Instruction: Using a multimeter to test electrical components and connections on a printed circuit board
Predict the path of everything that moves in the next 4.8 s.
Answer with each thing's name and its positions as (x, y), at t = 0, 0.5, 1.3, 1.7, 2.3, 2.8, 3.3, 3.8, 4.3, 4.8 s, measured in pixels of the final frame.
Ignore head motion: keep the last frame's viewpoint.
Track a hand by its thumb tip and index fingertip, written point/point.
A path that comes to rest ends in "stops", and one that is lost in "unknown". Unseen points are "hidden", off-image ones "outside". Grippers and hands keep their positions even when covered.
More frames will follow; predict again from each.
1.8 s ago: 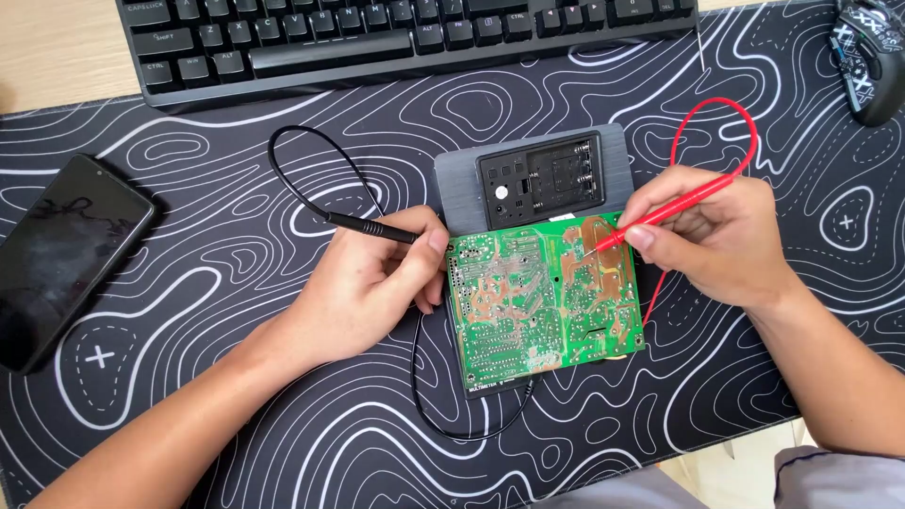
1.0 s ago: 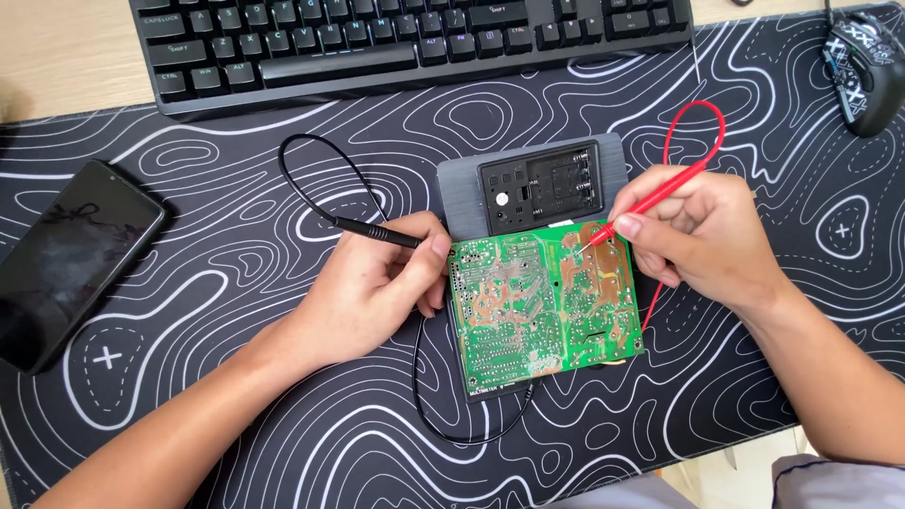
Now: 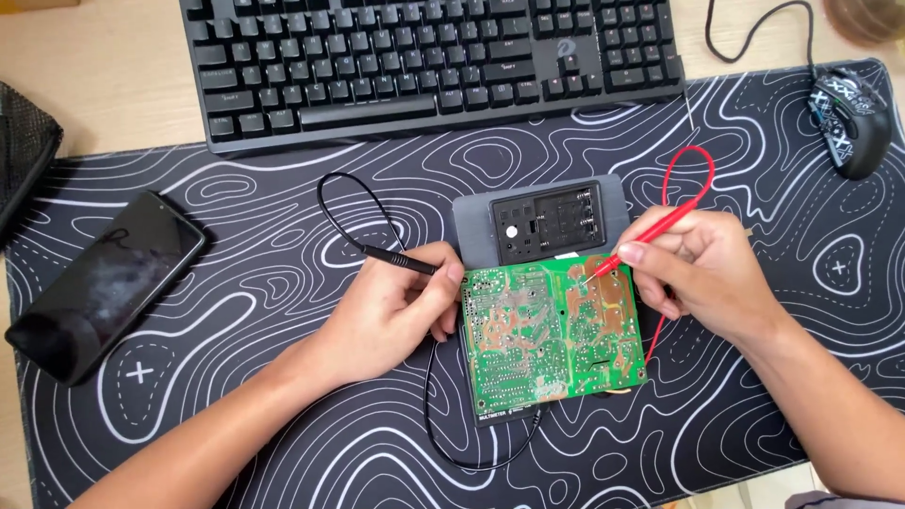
red multimeter probe: (646, 238) (643, 243) (648, 244) (651, 246) (654, 245) (649, 247) (649, 245) (648, 251) stops
right hand: (623, 246)/(623, 261) (618, 254)/(619, 262) (620, 255)/(622, 263) (621, 259)/(621, 265) (624, 259)/(622, 269) (624, 261)/(622, 270) (623, 257)/(622, 266) (622, 264)/(621, 272) (619, 269)/(617, 277) (619, 271)/(617, 277)

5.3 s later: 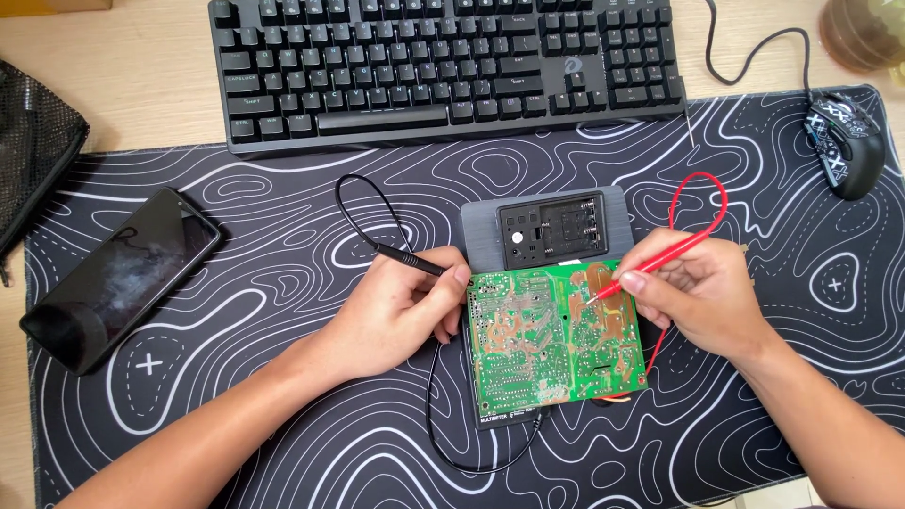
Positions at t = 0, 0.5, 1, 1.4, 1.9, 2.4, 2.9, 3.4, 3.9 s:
right hand: (625, 278)/(623, 280) (627, 277)/(622, 275) (626, 283)/(618, 282) (627, 286)/(621, 281) (630, 269)/(622, 272) (622, 269)/(616, 271) (621, 269)/(615, 272) (630, 259)/(623, 262) (625, 259)/(618, 262)

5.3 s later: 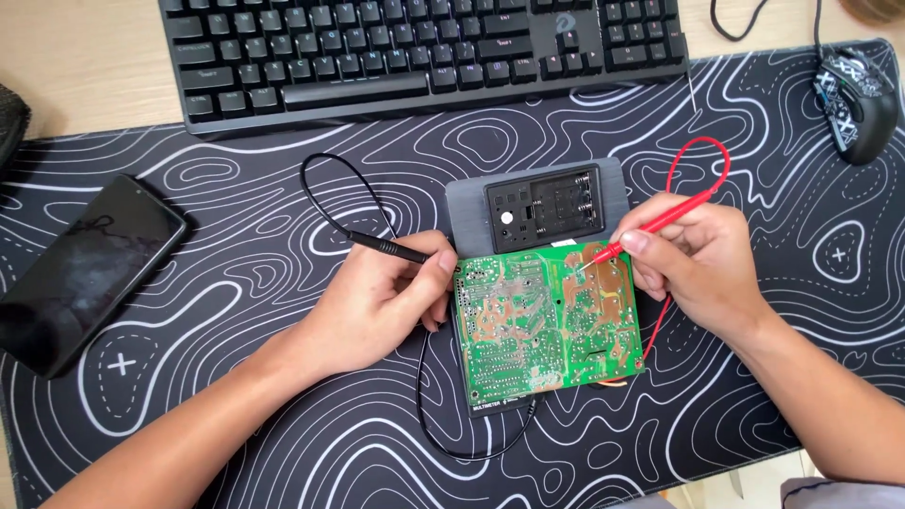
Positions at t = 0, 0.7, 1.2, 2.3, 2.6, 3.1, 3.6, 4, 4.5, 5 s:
red multimeter probe: (651, 228) (650, 229) (646, 230) (564, 201) (558, 199) (654, 240) (672, 282) stops
left hand: (450, 256)/(441, 303) (449, 257)/(440, 301) (450, 259)/(436, 323) (459, 270)/(445, 304) stops
right hand: (625, 235)/(618, 242) (622, 239)/(618, 245) (618, 244)/(613, 248) (637, 210)/(636, 227) (543, 191)/(587, 226) (617, 262)/(627, 239) (634, 284)/(622, 273) (628, 285)/(616, 277) (623, 278)/(615, 267) (627, 273)/(620, 268)

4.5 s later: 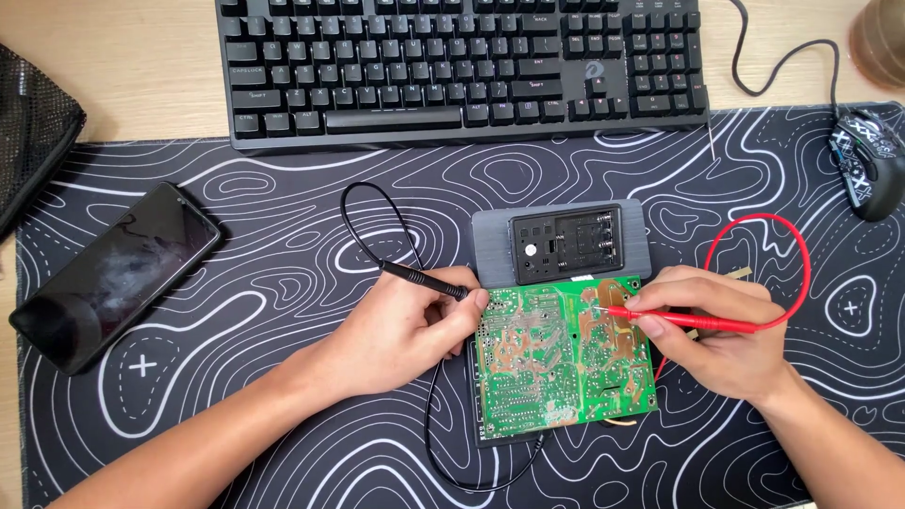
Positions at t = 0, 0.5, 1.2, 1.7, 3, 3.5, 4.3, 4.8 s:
red multimeter probe: (682, 318) (689, 319) (676, 357) (671, 374) (672, 356) (684, 324) (668, 339) (658, 346)
left hand: (483, 298)/(461, 332) (483, 297)/(464, 333) (483, 296)/(460, 335) (483, 296)/(458, 338) (478, 279)/(457, 362) (478, 283)/(457, 360) (477, 282)/(459, 361) (478, 284)/(468, 361)
right hand: (642, 317)/(634, 306) (647, 313)/(639, 308) (631, 356)/(621, 346) (625, 370)/(613, 361) (630, 346)/(618, 334) (647, 314)/(638, 304) (631, 326)/(623, 317) (619, 336)/(611, 326)

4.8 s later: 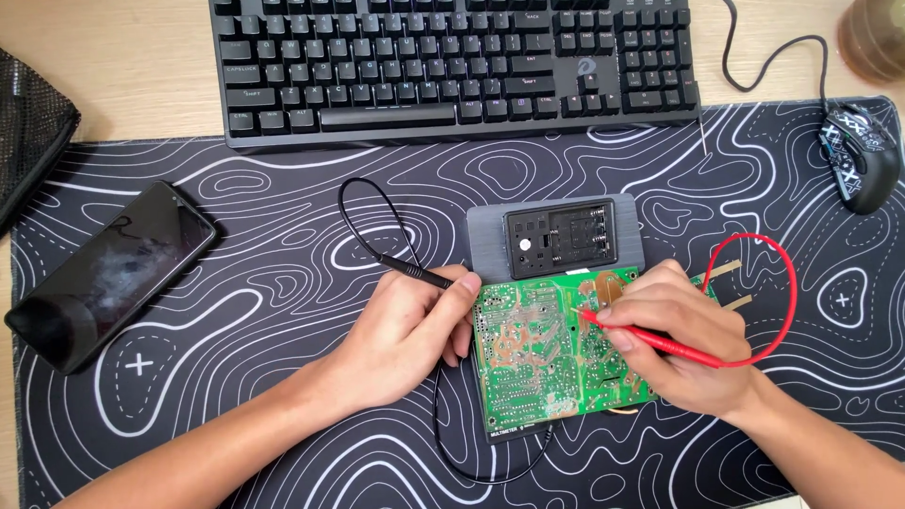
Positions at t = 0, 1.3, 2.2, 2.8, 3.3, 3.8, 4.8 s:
red multimeter probe: (652, 339) (634, 374) (625, 392) (611, 390) (606, 387) (611, 388) (614, 380)
right hand: (613, 330)/(606, 319) (596, 368)/(584, 356) (588, 391)/(573, 373) (573, 386)/(561, 372) (585, 397)/(555, 362) (585, 385)/(556, 363) (592, 376)/(561, 355)

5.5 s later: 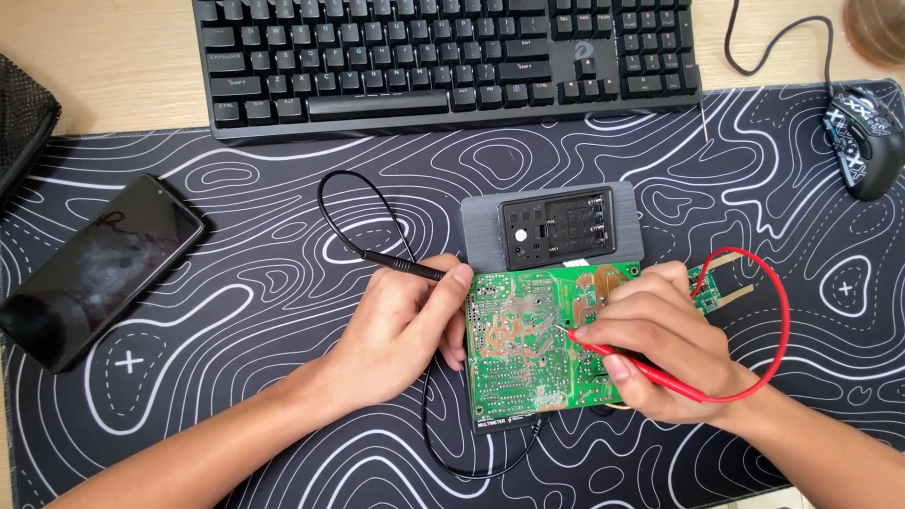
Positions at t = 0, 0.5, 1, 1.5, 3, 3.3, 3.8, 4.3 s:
red multimeter probe: (636, 366) (655, 357) (677, 331) (673, 324) (621, 385) (619, 375) (607, 377) (612, 389)
right hand: (609, 355)/(582, 339) (629, 345)/(600, 334) (652, 317)/(624, 307) (645, 308)/(620, 300) (593, 380)/(565, 368) (587, 371)/(564, 356) (575, 377)/(554, 358) (578, 390)/(556, 371)

